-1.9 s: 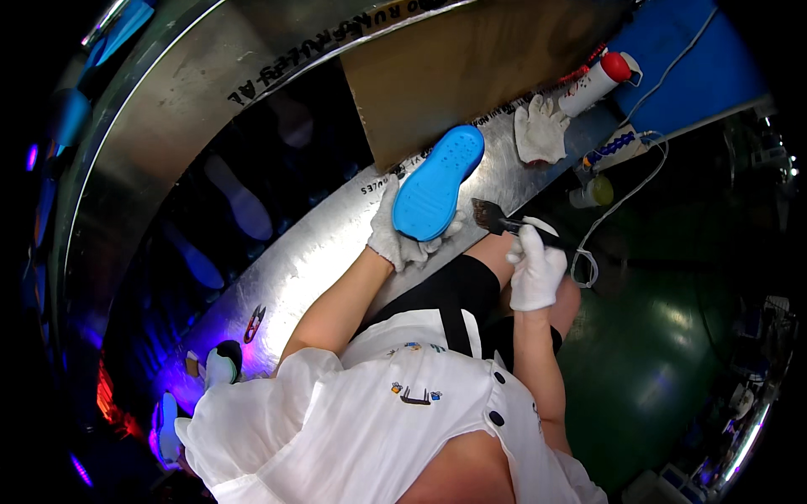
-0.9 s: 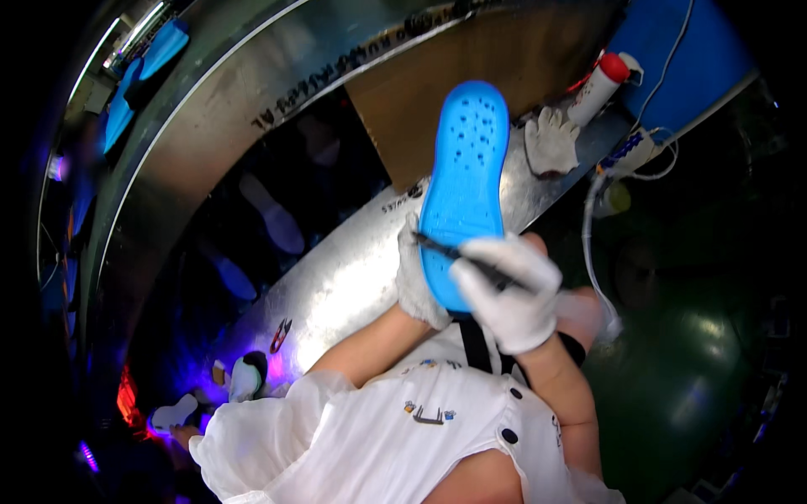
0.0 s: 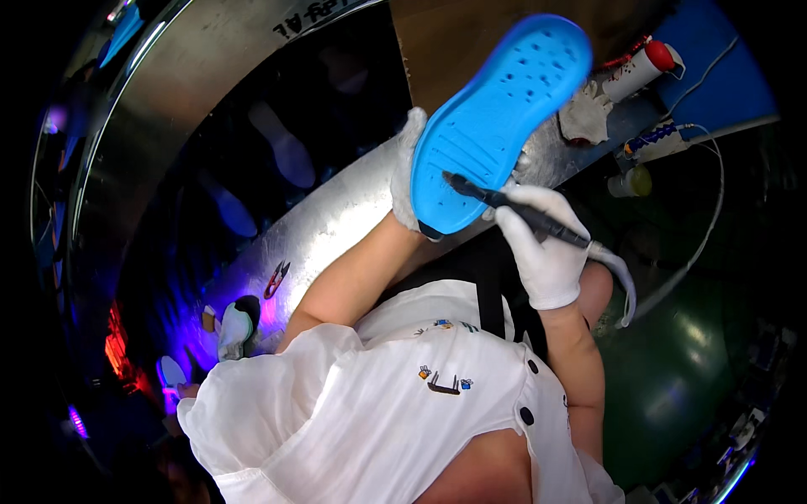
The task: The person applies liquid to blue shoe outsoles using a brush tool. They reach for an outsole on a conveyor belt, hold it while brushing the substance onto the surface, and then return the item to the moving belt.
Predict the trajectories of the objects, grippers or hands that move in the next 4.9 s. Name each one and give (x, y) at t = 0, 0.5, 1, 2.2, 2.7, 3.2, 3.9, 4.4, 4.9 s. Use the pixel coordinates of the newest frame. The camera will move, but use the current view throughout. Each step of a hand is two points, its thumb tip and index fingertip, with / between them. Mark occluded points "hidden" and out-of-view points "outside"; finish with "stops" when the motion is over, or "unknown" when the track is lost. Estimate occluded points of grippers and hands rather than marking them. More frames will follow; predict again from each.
black brush with feed tube: (514, 208) (503, 239) (527, 233) (585, 235) (604, 180) (600, 202) (524, 206) (537, 217) (544, 213)
light blue outsole: (497, 126) (514, 178) (509, 159) hidden hidden hidden hidden hidden hidden
light blue outsole: hidden hidden hidden hidden outside (482, 175) (499, 156) (511, 151) (497, 131)
left hand: (406, 105)/(498, 119) (475, 129)/(500, 131) (481, 84)/(509, 94) unknown
right hand: (490, 227)/(497, 208) (485, 248)/(472, 229) (517, 244)/(502, 223) (585, 245)/(594, 215) (624, 193)/(616, 172) (605, 201)/(603, 184) (521, 204)/(530, 190) (526, 221)/(535, 199) (511, 232)/(521, 212)

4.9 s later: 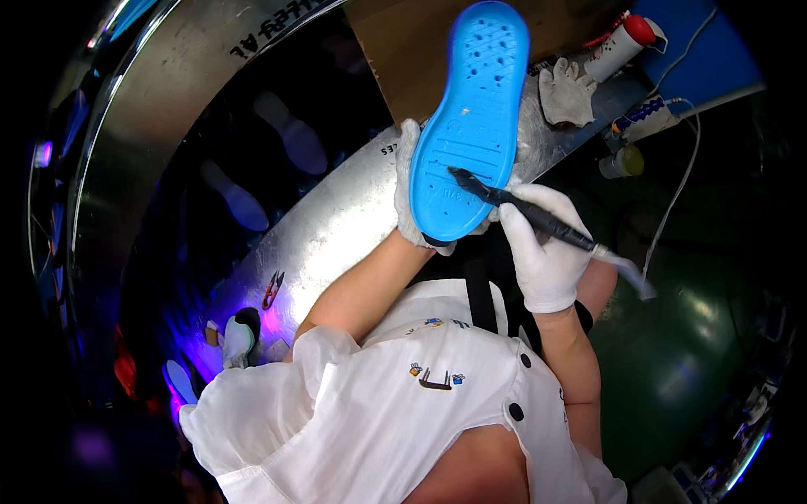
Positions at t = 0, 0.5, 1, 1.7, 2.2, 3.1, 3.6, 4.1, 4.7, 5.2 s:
black brush with feed tube: (520, 207) (481, 246) (519, 238) (600, 291) (584, 238) (586, 206) (502, 173) (543, 173) (488, 243) (491, 237)
light blue outsole: (472, 123) (502, 167) (486, 155) (454, 139) hidden hidden hidden hidden hidden hidden
light blue outsole: (63, 118) (63, 118) (63, 118) (63, 118) (138, 11) (459, 154) (481, 146) (491, 140) (465, 119) (506, 149)
left hand: (401, 121)/(492, 119) (452, 117)/(478, 128) (456, 104)/(491, 103) (366, 91)/(409, 72) (134, 19)/(123, 25) (406, 148)/(450, 152) (418, 155)/(492, 160) (408, 159)/(488, 153) (385, 143)/(475, 126) (414, 102)/(480, 121)
right hand: (487, 228)/(495, 207) (467, 248)/(464, 229) (507, 243)/(494, 225) (561, 309)/(587, 276) (574, 246)/(584, 215) (585, 202)/(582, 190) (493, 179)/(503, 165) (504, 182)/(515, 163) (468, 242)/(476, 218) (479, 254)/(473, 230)

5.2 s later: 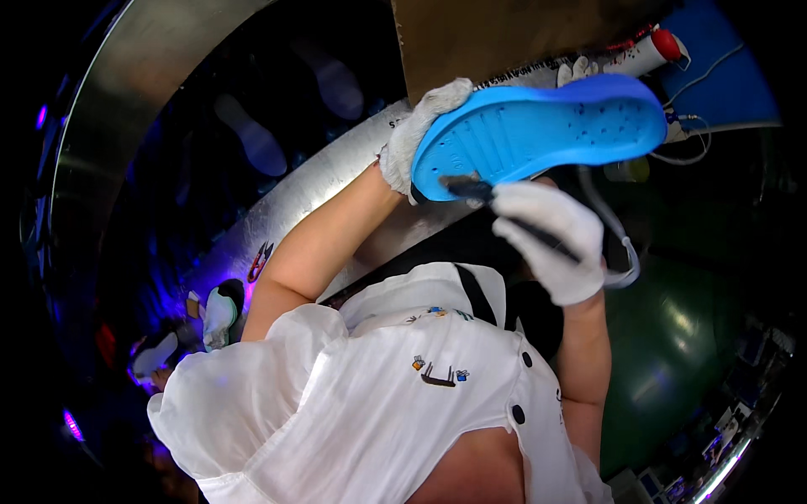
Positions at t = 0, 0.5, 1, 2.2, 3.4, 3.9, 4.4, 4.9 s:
black brush with feed tube: (514, 218) (535, 220) (560, 222) (593, 229) (562, 162) (555, 197) (498, 246) (500, 251)
light blue outsole: (536, 134) (524, 135) (509, 112) hidden hidden hidden hidden hidden
dark blue and orange outsole: hidden hidden hidden hidden (501, 146) (511, 128) (496, 107) (512, 113)
left hand: (448, 72)/(508, 103) (483, 62)/(505, 110) (456, 36)/(483, 83) unknown
right hand: (500, 234)/(498, 209) (522, 237)/(507, 209) (548, 233)/(537, 209) (580, 234)/(595, 208) (541, 163)/(550, 158) (533, 181)/(550, 162) (502, 220)/(509, 205) (497, 245)/(494, 227)

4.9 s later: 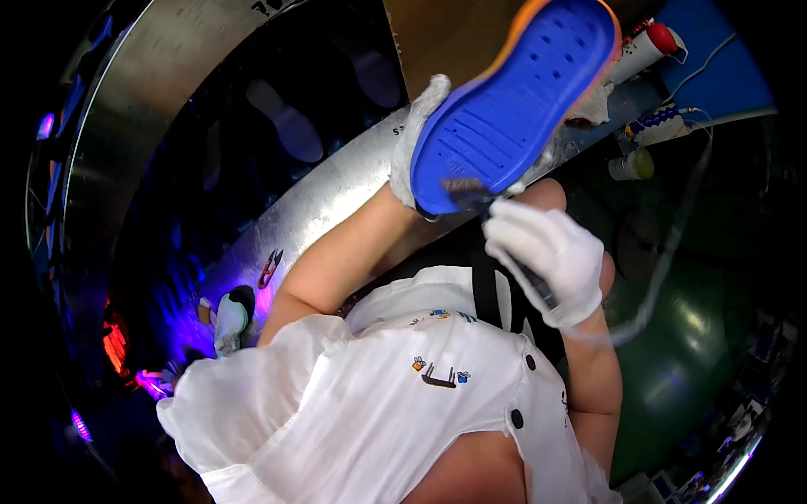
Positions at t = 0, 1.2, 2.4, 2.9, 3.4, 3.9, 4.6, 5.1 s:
black brush with feed tube: (508, 244) (560, 229) (595, 225) (610, 211) (548, 189) (538, 162) (497, 219) (469, 252)
dark blue and orange outsole: (514, 108) (514, 127) hidden hidden hidden hidden hidden hidden
dark blue and orange outsole: hidden hidden hidden (470, 133) (467, 137) (502, 141) (465, 110) (447, 93)
left hand: (439, 76)/(523, 97) (473, 48)/(512, 102) unknown
right hand: (505, 239)/(502, 221) (549, 246)/(540, 217) (591, 234)/(593, 207) (604, 207)/(608, 188) (549, 181)/(551, 172) (511, 172)/(521, 153) (477, 215)/(488, 194) (449, 247)/(457, 228)

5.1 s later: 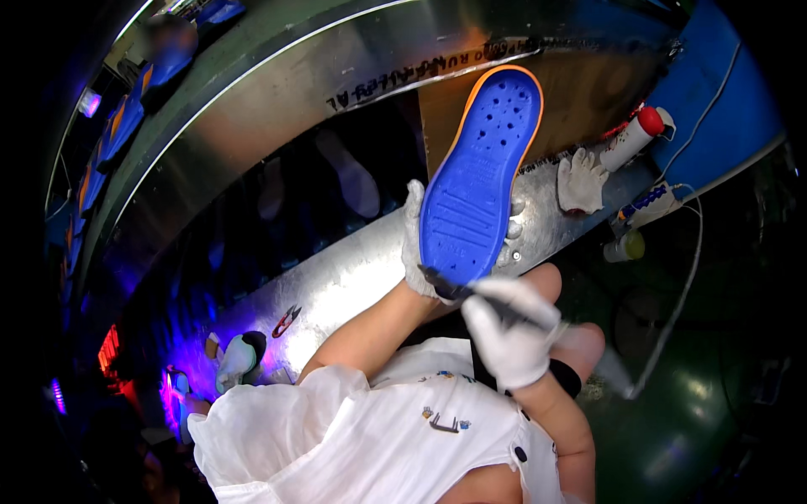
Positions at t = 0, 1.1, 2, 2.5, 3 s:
black brush with feed tube: (489, 304) (506, 286) (577, 274) (551, 297) (604, 282)
dark blue and orange outsole: (479, 180) (500, 213) outside outside outside
dark blue and orange outsole: (160, 31) (160, 31) (160, 31) (165, 12) (295, 116)
left hand: (407, 178)/(498, 181) (472, 149)/(487, 172) outside (284, 16)/(280, 10) (444, 280)/(437, 280)
right hand: (473, 300)/(482, 284) (493, 303)/(485, 283) (570, 281)/(582, 254) (537, 286)/(547, 254) (605, 280)/(602, 259)

